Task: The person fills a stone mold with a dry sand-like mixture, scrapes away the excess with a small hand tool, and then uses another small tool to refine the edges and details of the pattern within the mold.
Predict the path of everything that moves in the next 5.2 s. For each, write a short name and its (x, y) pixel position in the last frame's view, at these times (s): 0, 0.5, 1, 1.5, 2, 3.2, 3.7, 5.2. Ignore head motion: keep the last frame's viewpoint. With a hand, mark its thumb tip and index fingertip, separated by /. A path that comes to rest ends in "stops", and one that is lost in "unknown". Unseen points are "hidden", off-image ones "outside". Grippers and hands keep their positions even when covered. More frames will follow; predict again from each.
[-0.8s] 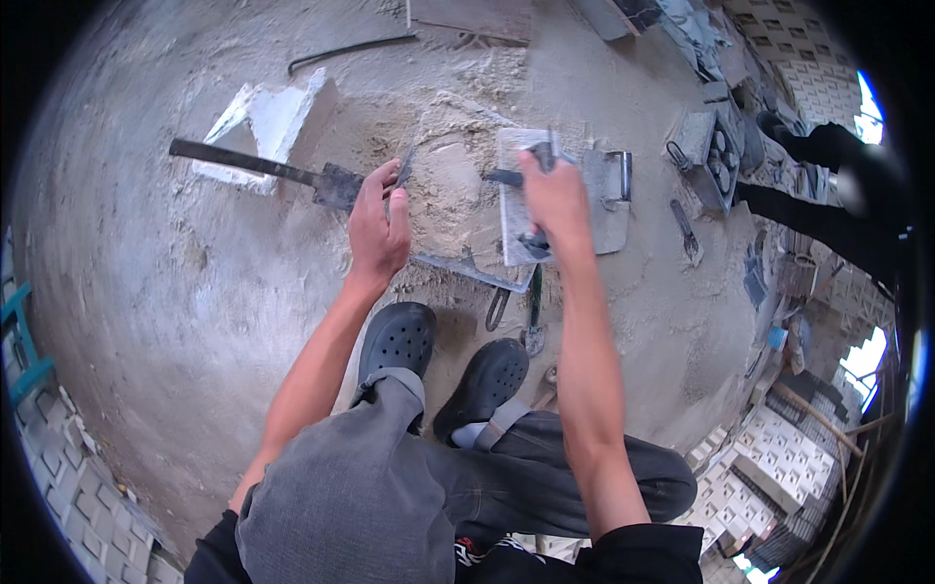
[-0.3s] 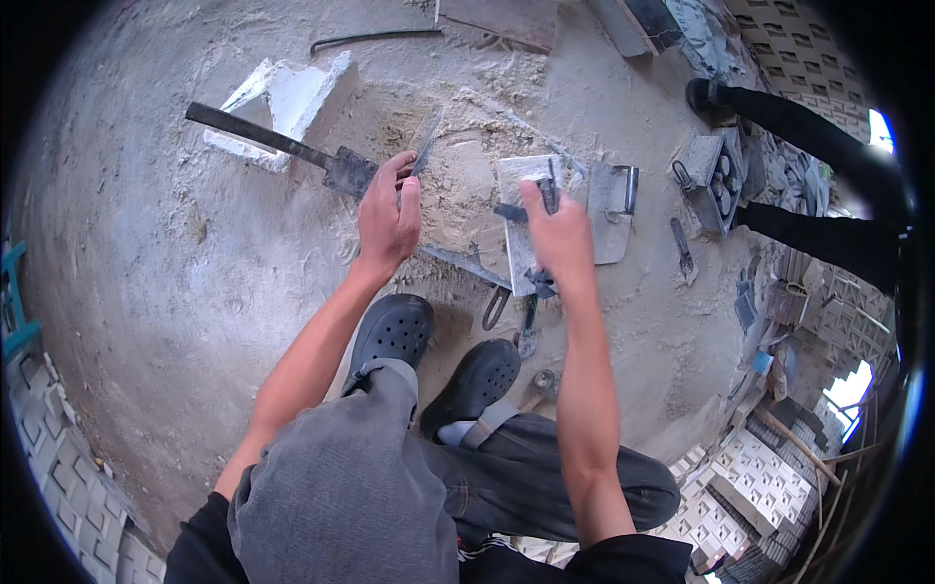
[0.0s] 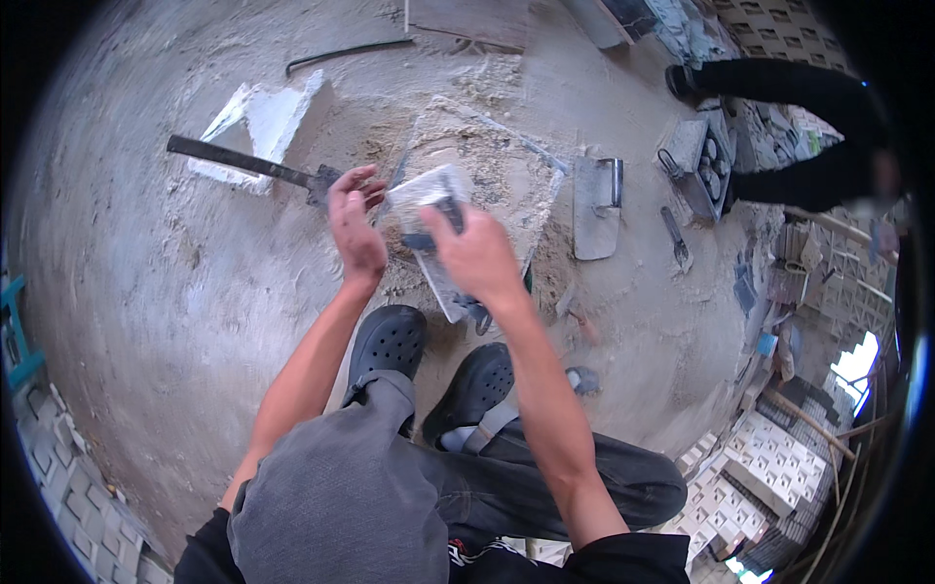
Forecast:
white rectangular hand float with dark handle: (441, 241) (419, 215) (475, 221) (508, 168) (487, 149) (499, 114) (458, 141) (601, 289)
left hand: (350, 191)/(363, 169) (325, 193)/(338, 175) (336, 188)/(350, 171) (345, 187)/(360, 172) (355, 181)/(367, 168) (414, 210)/(396, 163) (359, 209)/(361, 175) (478, 234)/(438, 164)
right hand: (428, 206)/(444, 224) (398, 186)/(419, 203) (467, 178)/(477, 205) (470, 175)/(510, 186) (450, 149)/(501, 162) (464, 104)/(506, 118) (420, 150)/(473, 147) (589, 319)/(609, 305)

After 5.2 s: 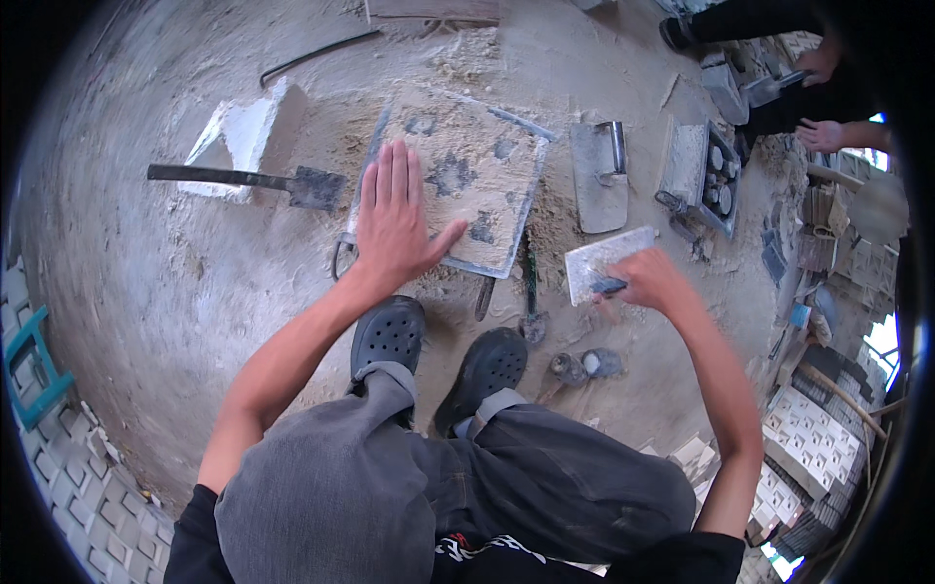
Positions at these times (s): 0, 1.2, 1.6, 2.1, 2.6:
white rectangular hand float with dark handle: (611, 266) (600, 306) (612, 315) (614, 283) (616, 291)
left hand: (463, 217)/(412, 149) (401, 192)/(370, 143) (399, 193)/(379, 146) (284, 271)/(270, 243) (368, 225)/(403, 195)
right hand: (599, 300)/(621, 284) (613, 281)/(604, 307) (623, 292)/(615, 312) (614, 286)/(625, 283) (582, 313)/(592, 300)

